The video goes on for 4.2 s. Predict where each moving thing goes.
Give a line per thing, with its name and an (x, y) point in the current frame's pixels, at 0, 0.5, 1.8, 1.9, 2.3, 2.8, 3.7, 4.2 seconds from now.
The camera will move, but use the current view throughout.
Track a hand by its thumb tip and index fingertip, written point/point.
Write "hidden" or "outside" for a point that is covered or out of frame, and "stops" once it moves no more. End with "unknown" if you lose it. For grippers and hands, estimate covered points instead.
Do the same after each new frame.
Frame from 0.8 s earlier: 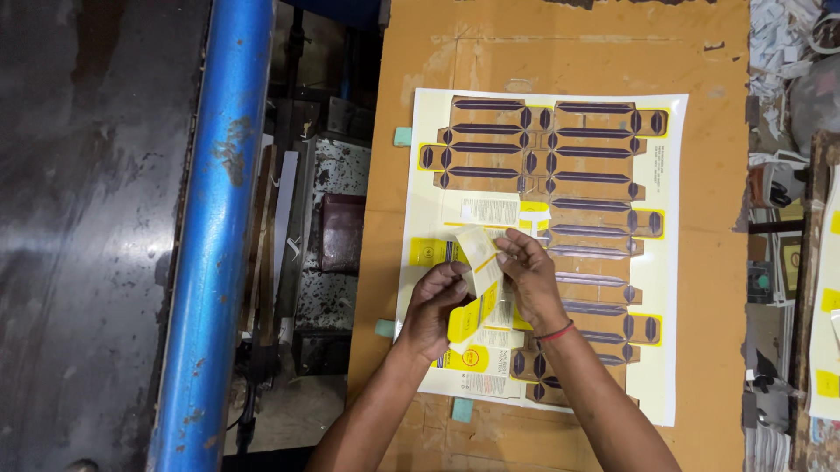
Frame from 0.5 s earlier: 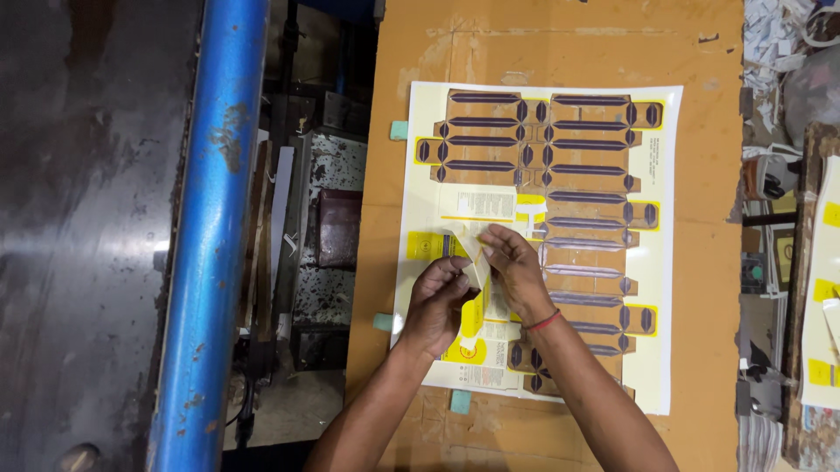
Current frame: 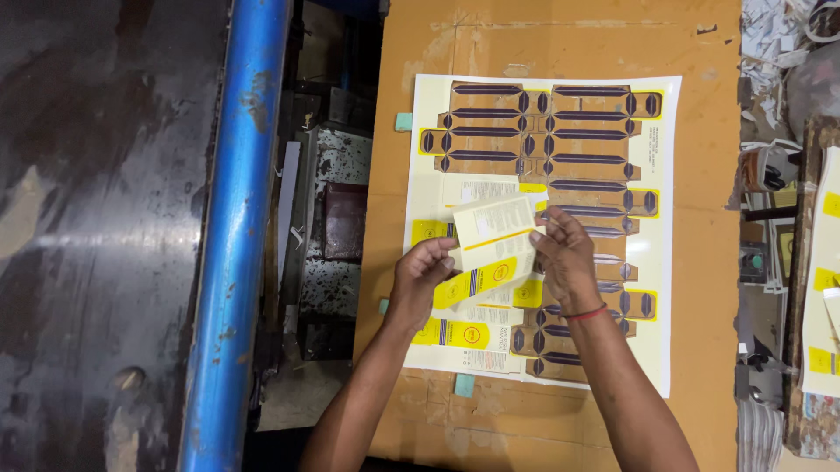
yellow and cream carton blank: (490, 252) (503, 273) (504, 280) (503, 284) (504, 286) (513, 260) (514, 278) (514, 278)
left hand: (452, 261)/(455, 245) (459, 282)/(464, 269) (430, 184)/(434, 149) (435, 145)/(442, 108) (430, 146)/(439, 127) (447, 268)/(445, 252) (599, 363)/(597, 346) (605, 365)/(603, 348)
right hand: (535, 235)/(546, 210) (557, 273)/(577, 251) (557, 309)/(557, 297) (557, 310)/(557, 299) (556, 313)/(558, 301) (548, 281)/(549, 274) (742, 432)/(740, 421) outside/(720, 461)

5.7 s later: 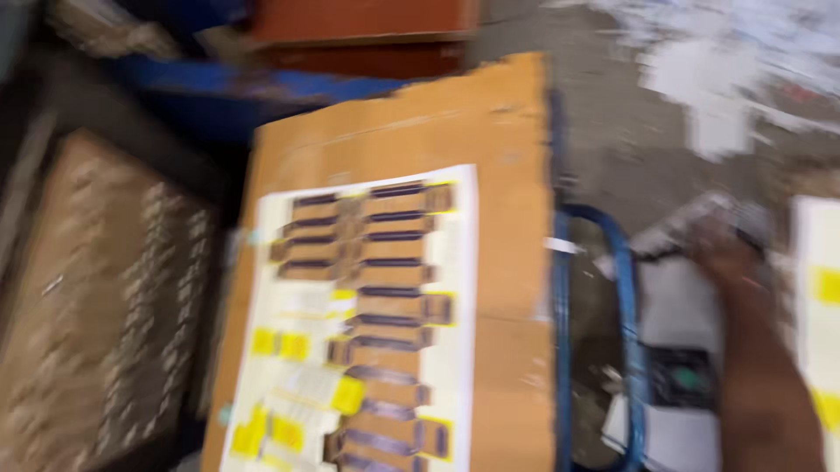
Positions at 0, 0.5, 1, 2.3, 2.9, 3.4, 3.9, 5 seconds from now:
yellow utility knife: hidden hidden hidden outside (341, 304) (346, 279) (343, 274) (345, 271)
left hand: outside/(478, 457) outside/(494, 446) outside/(483, 447) (310, 448)/(337, 438) (327, 243)/(336, 233) (335, 251)/(345, 241) stops

